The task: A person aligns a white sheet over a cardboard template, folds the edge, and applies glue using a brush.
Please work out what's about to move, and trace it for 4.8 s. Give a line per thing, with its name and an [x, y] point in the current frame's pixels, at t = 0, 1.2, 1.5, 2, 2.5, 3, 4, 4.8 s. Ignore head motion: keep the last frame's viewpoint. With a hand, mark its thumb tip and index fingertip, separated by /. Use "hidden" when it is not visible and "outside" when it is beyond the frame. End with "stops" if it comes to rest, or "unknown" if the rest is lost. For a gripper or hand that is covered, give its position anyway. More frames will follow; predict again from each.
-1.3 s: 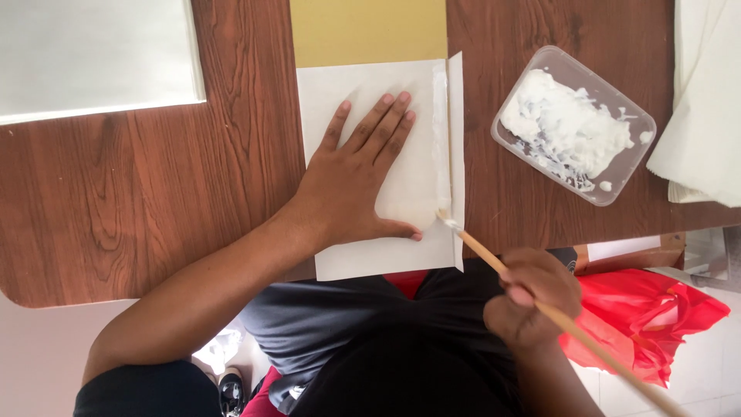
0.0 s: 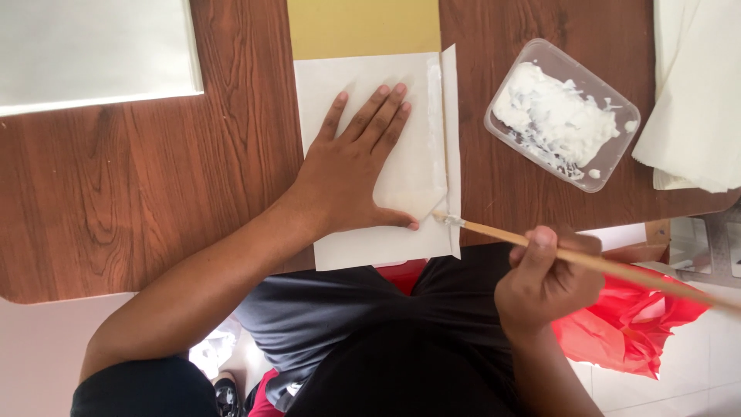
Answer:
wooden glue brush: [585, 261] [712, 139] [737, 4] [647, 14] stops
folded white paper sheet: [377, 158] [377, 158] [377, 158] [377, 158] [377, 158] [381, 172] [383, 164] [384, 164]
left hand: [420, 229]/[407, 102] [405, 173]/[406, 110] [411, 183]/[405, 94] [410, 182]/[409, 91] [407, 185]/[413, 102] [404, 185]/[415, 116] [414, 188]/[426, 112] [415, 188]/[430, 101]
right hand: [554, 229]/[538, 242] [735, 112]/[712, 130] [637, 41]/[628, 70] [639, 32]/[655, 64] [463, 157]/[467, 157] [452, 139]/[455, 141] [447, 134]/[447, 136] [477, 137]/[447, 131]

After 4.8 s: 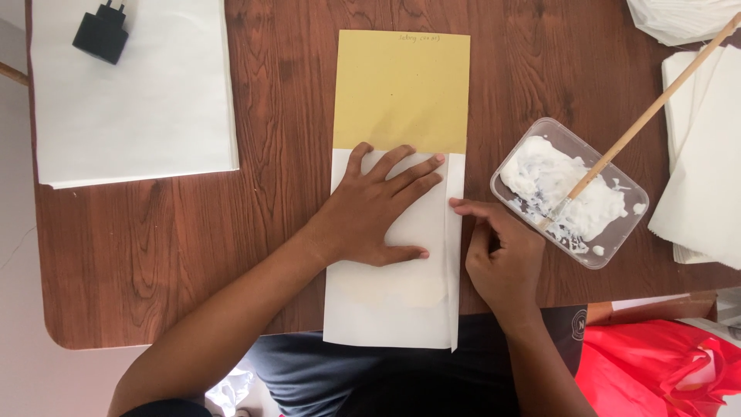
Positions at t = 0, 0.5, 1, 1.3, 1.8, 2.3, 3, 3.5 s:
left hand: [427, 257]/[443, 177] [425, 200]/[460, 169] [419, 203]/[449, 173] [431, 212]/[450, 173] [432, 195]/[453, 166] [456, 218]/[452, 166] [413, 184]/[451, 166] [422, 186]/[451, 167]
right hand: [486, 214]/[457, 209] [487, 224]/[456, 223] [488, 218]/[455, 220] [516, 236]/[478, 225] [466, 311]/[454, 276] [475, 320]/[449, 298] [454, 248]/[455, 203] [460, 296]/[438, 258]

